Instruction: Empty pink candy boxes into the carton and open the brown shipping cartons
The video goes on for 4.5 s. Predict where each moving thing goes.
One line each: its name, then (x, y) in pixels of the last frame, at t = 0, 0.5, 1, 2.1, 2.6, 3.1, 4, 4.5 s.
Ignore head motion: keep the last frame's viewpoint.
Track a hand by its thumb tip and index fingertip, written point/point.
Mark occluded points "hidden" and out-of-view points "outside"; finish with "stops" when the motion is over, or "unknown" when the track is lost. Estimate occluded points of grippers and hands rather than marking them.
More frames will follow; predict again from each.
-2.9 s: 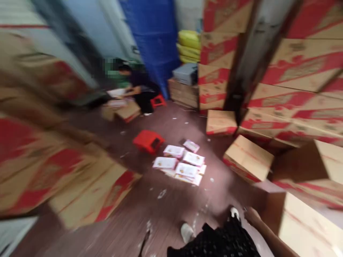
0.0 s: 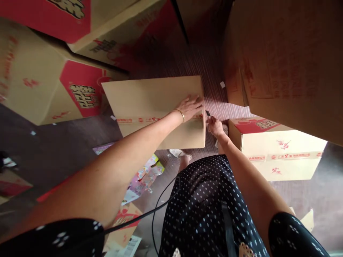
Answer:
brown shipping carton with red-printed tape: (158, 114) (158, 114) (158, 114) (135, 129) (132, 126) (133, 126) (120, 125) (135, 120)
small utility knife: (208, 115) (204, 114) hidden hidden hidden (110, 109) (143, 120) (172, 115)
right hand: (209, 123)/(206, 121) (206, 119)/(203, 119) (211, 143)/(211, 146) unknown

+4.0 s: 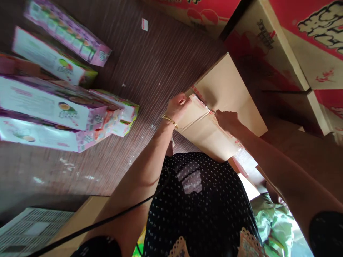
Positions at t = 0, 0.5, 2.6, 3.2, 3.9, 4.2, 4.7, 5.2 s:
brown shipping carton with red-printed tape: (220, 113) (222, 116) (217, 116) (215, 117) (209, 115) stops
small utility knife: (213, 112) (231, 131) (242, 149) (239, 154) hidden hidden hidden hidden
left hand: (190, 99)/(185, 105) (205, 107)/(198, 102) (212, 126)/(207, 128) (223, 157)/(223, 157) (224, 166)/(224, 164) (225, 165)/(224, 162) (225, 165)/(223, 162) (232, 161)/(231, 161)
right hand: (220, 117)/(219, 117) (232, 135)/(230, 136) (239, 151)/(234, 152) (236, 155)/(233, 159) (235, 152)/(231, 150) unknown

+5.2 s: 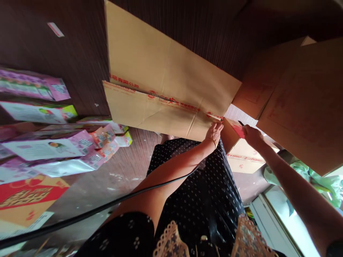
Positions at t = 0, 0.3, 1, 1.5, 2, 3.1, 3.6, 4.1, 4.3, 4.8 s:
brown shipping carton with red-printed tape: (168, 89) (170, 92) (170, 92) (172, 93) (174, 95) (173, 99) stops
small utility knife: hidden (222, 98) (234, 87) (224, 85) (223, 85) (202, 88) (197, 118) (194, 114) (197, 115) (191, 115)
left hand: (217, 131)/(221, 131) (217, 131)/(226, 132) (218, 121)/(220, 117) (214, 124)/(213, 120) (203, 140)/(201, 133) (176, 125)/(176, 127) (175, 130)/(173, 129) unknown

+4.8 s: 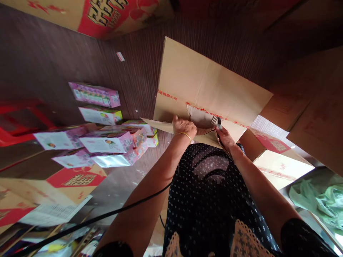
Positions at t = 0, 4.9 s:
brown shipping carton with red-printed tape: (204, 109) (207, 116)
small utility knife: (219, 124) (232, 113)
right hand: (215, 127)/(214, 129) (246, 99)/(245, 94)

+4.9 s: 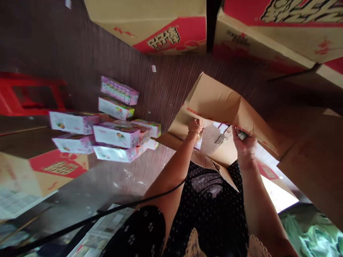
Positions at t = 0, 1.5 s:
right hand: (253, 126)/(253, 123) (228, 140)/(221, 135)

